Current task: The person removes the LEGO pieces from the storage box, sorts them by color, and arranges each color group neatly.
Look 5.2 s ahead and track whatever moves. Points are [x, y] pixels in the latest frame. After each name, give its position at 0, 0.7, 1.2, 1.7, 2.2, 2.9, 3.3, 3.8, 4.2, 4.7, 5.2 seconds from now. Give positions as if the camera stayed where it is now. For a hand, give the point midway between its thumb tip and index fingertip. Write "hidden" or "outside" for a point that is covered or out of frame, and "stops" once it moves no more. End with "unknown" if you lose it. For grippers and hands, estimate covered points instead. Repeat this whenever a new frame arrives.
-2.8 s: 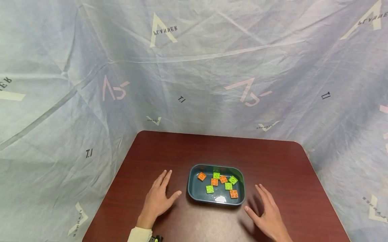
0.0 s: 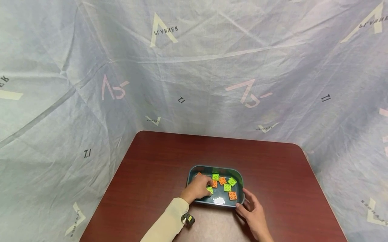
green square LEGO brick: [210, 191] [211, 191] [211, 190] [208, 186] [205, 177] [189, 162] [184, 164] stops
left hand: [213, 191] [214, 193] [215, 192] [213, 187] [208, 177] [191, 162] [186, 163] [184, 164] stops

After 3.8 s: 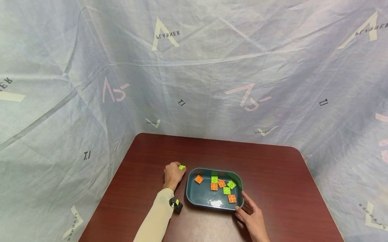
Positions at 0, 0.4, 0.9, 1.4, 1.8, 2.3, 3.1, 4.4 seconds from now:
left hand: [183, 166] [183, 166] [183, 166] [182, 166] [183, 163] [194, 169] [206, 177] [209, 180]

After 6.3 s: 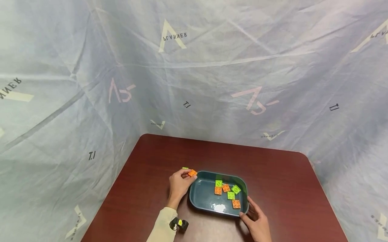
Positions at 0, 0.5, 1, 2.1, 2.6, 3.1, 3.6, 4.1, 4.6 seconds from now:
orange square LEGO brick: [192, 173] [186, 175] [183, 178] stops
left hand: [194, 174] [187, 176] [185, 179] [184, 178] [185, 172] [195, 172] [214, 181] [221, 188] [221, 192]

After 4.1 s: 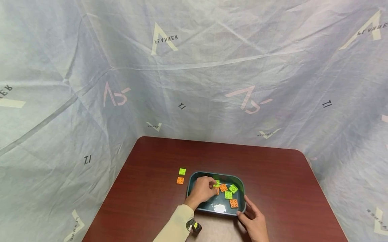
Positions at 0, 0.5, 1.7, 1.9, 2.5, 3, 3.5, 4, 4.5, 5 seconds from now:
orange square LEGO brick: [217, 191] [216, 190] [217, 192] [216, 190] [215, 186] [210, 179] [197, 171] [185, 171] [175, 174] [172, 178]
left hand: [218, 188] [219, 192] [218, 193] [219, 192] [217, 188] [211, 181] [199, 172] [185, 171] [176, 174] [173, 178]

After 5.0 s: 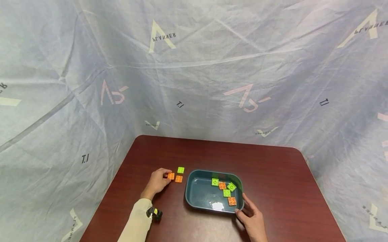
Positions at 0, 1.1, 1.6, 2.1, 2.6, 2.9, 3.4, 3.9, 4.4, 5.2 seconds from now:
left hand: [171, 176] [172, 178] [178, 170] [192, 169] [210, 176] [217, 181] [221, 186] [219, 185] [218, 185] [214, 178]

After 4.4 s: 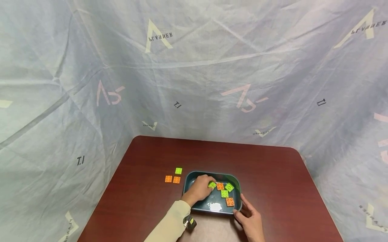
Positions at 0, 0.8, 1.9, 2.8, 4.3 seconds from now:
green square LEGO brick: [212, 185] [210, 178] [189, 169] [172, 167] [170, 170]
left hand: [216, 186] [211, 179] [189, 169] [172, 167] [170, 169]

